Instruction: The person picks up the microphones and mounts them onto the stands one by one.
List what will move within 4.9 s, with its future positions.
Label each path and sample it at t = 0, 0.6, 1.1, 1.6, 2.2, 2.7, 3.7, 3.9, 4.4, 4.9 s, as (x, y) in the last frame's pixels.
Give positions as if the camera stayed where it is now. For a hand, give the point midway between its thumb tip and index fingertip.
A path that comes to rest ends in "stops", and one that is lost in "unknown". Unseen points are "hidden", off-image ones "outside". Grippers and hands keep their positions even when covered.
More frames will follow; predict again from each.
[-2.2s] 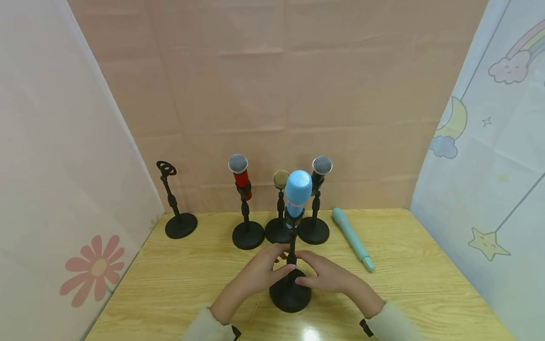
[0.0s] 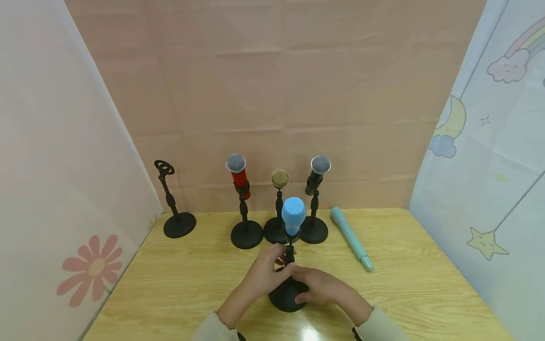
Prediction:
blue microphone: (293, 217) (293, 217) (293, 217) (293, 217) (291, 218) (257, 215) (220, 204) (217, 202) (207, 195) (203, 191)
black microphone stand: (290, 268) (290, 268) (290, 268) (289, 268) (288, 268) (261, 264) (228, 246) (225, 243) (217, 236) (213, 232)
left hand: (300, 264) (301, 265) (301, 264) (301, 266) (290, 293) (266, 291) (234, 275) (231, 272) (222, 263) (219, 259)
right hand: (294, 292) (294, 294) (294, 295) (294, 294) (293, 292) (267, 287) (267, 278) (275, 275) (306, 254) (341, 235)

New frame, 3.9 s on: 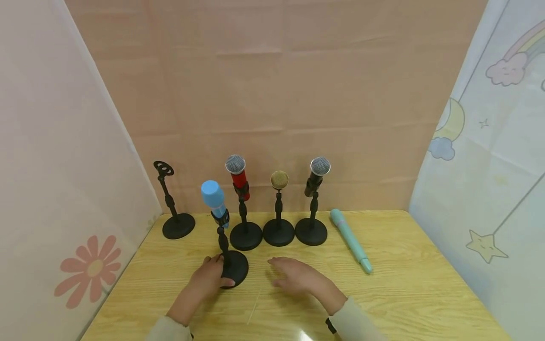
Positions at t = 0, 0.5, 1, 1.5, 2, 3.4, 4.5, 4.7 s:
blue microphone: (216, 203) (206, 195) (203, 192) (197, 186) (198, 181) stops
black microphone stand: (224, 244) (216, 237) (212, 234) (208, 227) (207, 220) stops
left hand: (230, 274) (221, 264) (218, 260) (214, 252) (213, 244) (198, 230) (183, 236) (182, 237)
right hand: (274, 276) (305, 256) (340, 237) (353, 236) (355, 239) (352, 248) stops

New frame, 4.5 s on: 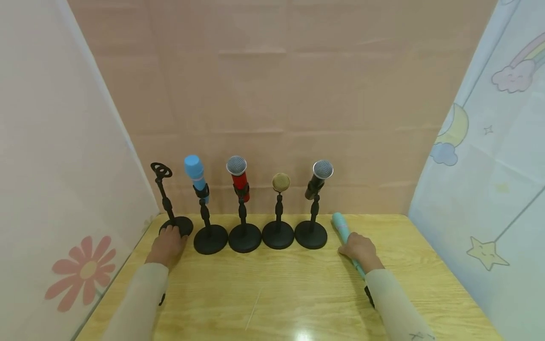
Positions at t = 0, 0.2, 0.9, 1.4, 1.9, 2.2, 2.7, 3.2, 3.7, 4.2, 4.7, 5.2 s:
mint green microphone: (350, 245) (350, 245) (349, 246) (349, 246) (349, 246) (350, 246) (357, 241) (361, 236) (361, 233) (355, 229) (354, 230) (348, 228)
black microphone stand: (168, 206) (167, 208) (167, 216) (166, 218) (165, 223) (165, 229) (167, 235) (175, 243) (190, 250) (207, 252) (220, 255) (238, 257)
left hand: (181, 237) (179, 239) (174, 245) (173, 243) (173, 250) (173, 257) (175, 266) (184, 275) (200, 283) (214, 286) (227, 288) (246, 288)
right hand: (352, 252) (353, 251) (353, 252) (353, 251) (353, 251) (353, 251) (356, 240) (360, 225) (358, 224) (352, 220) (352, 221) (344, 222)

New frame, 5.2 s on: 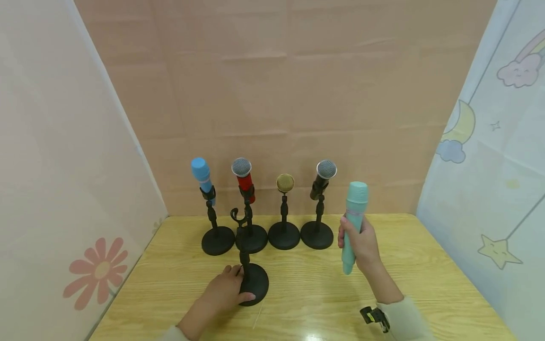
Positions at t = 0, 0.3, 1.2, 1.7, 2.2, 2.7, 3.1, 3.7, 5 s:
mint green microphone: (353, 226) (349, 224) (329, 208) (312, 197) (302, 209) (302, 219) stops
black microphone stand: (244, 257) (253, 258) (280, 267) (289, 269) (294, 271) stops
left hand: (252, 288) (261, 289) (286, 298) (294, 300) (299, 302) (298, 303) (298, 302) (296, 299) (306, 272)
right hand: (348, 221) (344, 220) (321, 210) (303, 203) (290, 209) (286, 224) (285, 226) (309, 232) (303, 310)

